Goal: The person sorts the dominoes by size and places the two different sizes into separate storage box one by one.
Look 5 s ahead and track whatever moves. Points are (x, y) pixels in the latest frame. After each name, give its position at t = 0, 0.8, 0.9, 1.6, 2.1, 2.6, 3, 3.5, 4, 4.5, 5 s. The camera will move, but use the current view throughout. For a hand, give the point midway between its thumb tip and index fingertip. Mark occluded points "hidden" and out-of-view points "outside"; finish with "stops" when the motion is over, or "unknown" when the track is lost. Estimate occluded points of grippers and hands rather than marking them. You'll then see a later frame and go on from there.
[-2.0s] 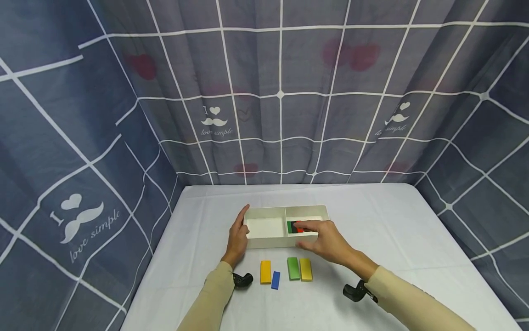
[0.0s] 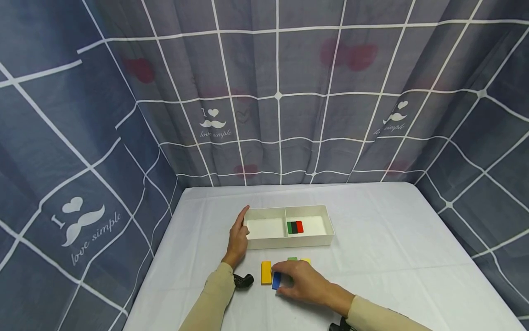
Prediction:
small blue domino: (276, 281) (276, 282) (276, 282) (277, 281) (277, 281) (276, 281) (276, 281) (279, 268) (289, 247) (303, 227) (305, 223)
right hand: (272, 285) (269, 289) (269, 289) (272, 287) (273, 285) (271, 285) (273, 285) (277, 271) (289, 249) (302, 230) (305, 225)

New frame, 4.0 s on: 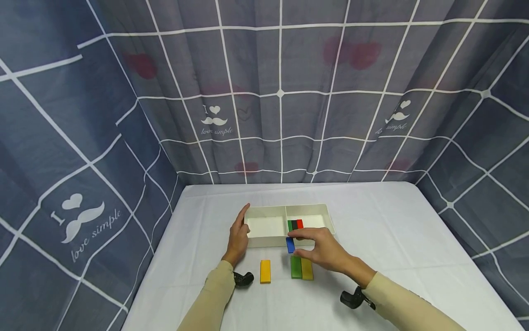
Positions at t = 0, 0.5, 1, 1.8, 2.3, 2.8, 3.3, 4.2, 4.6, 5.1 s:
small blue domino: (290, 246) (303, 226) stops
left hand: (245, 218) (246, 217) (245, 218) (245, 218) (245, 218) (245, 217) (245, 218) (245, 217) (240, 214) (253, 236)
right hand: (290, 248) (303, 229) (306, 224) (305, 227) (305, 227) (302, 224) (317, 203) (326, 212) stops

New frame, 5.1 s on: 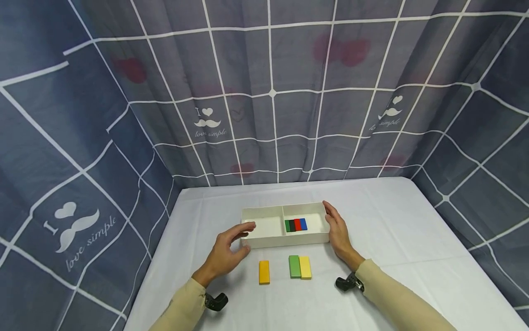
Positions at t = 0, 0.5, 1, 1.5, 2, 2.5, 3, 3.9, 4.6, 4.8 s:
large orange domino: (264, 272) (264, 272) (264, 272) (264, 272) (265, 272) (264, 272) (264, 263) (265, 225) (275, 221) (276, 223)
left hand: (249, 237) (258, 258) (260, 273) (261, 276) (261, 276) (261, 275) (259, 266) (261, 228) (272, 223) (274, 225)

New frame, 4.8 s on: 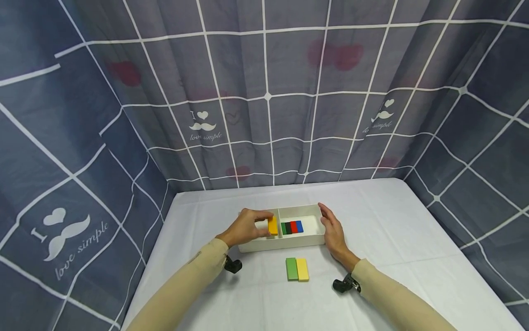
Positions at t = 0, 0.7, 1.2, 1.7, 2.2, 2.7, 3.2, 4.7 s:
left hand: (270, 227) (275, 229) (275, 231) (275, 227) (277, 225) (286, 233) (290, 248) (293, 272)

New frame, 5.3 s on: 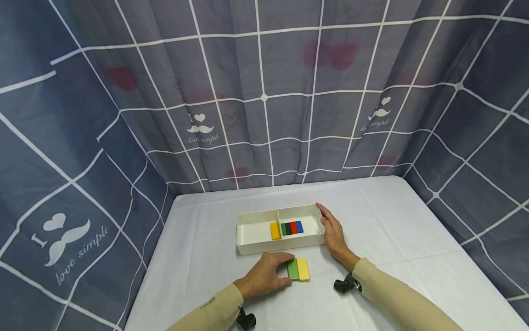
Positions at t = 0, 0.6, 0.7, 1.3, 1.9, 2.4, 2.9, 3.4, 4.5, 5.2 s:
large light green domino: (293, 269) (292, 269) (292, 268) (291, 262) (288, 250) (279, 236) (272, 228) (267, 226) (266, 229) (267, 231)
left hand: (293, 273) (292, 272) (292, 272) (291, 266) (287, 253) (278, 240) (271, 231) (266, 228) (265, 232) (267, 233)

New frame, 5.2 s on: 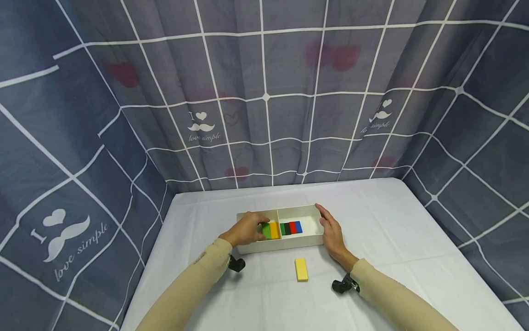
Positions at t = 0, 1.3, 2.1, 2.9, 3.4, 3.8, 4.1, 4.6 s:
left hand: (266, 233) (267, 229) (286, 234) (300, 260) (302, 273) stops

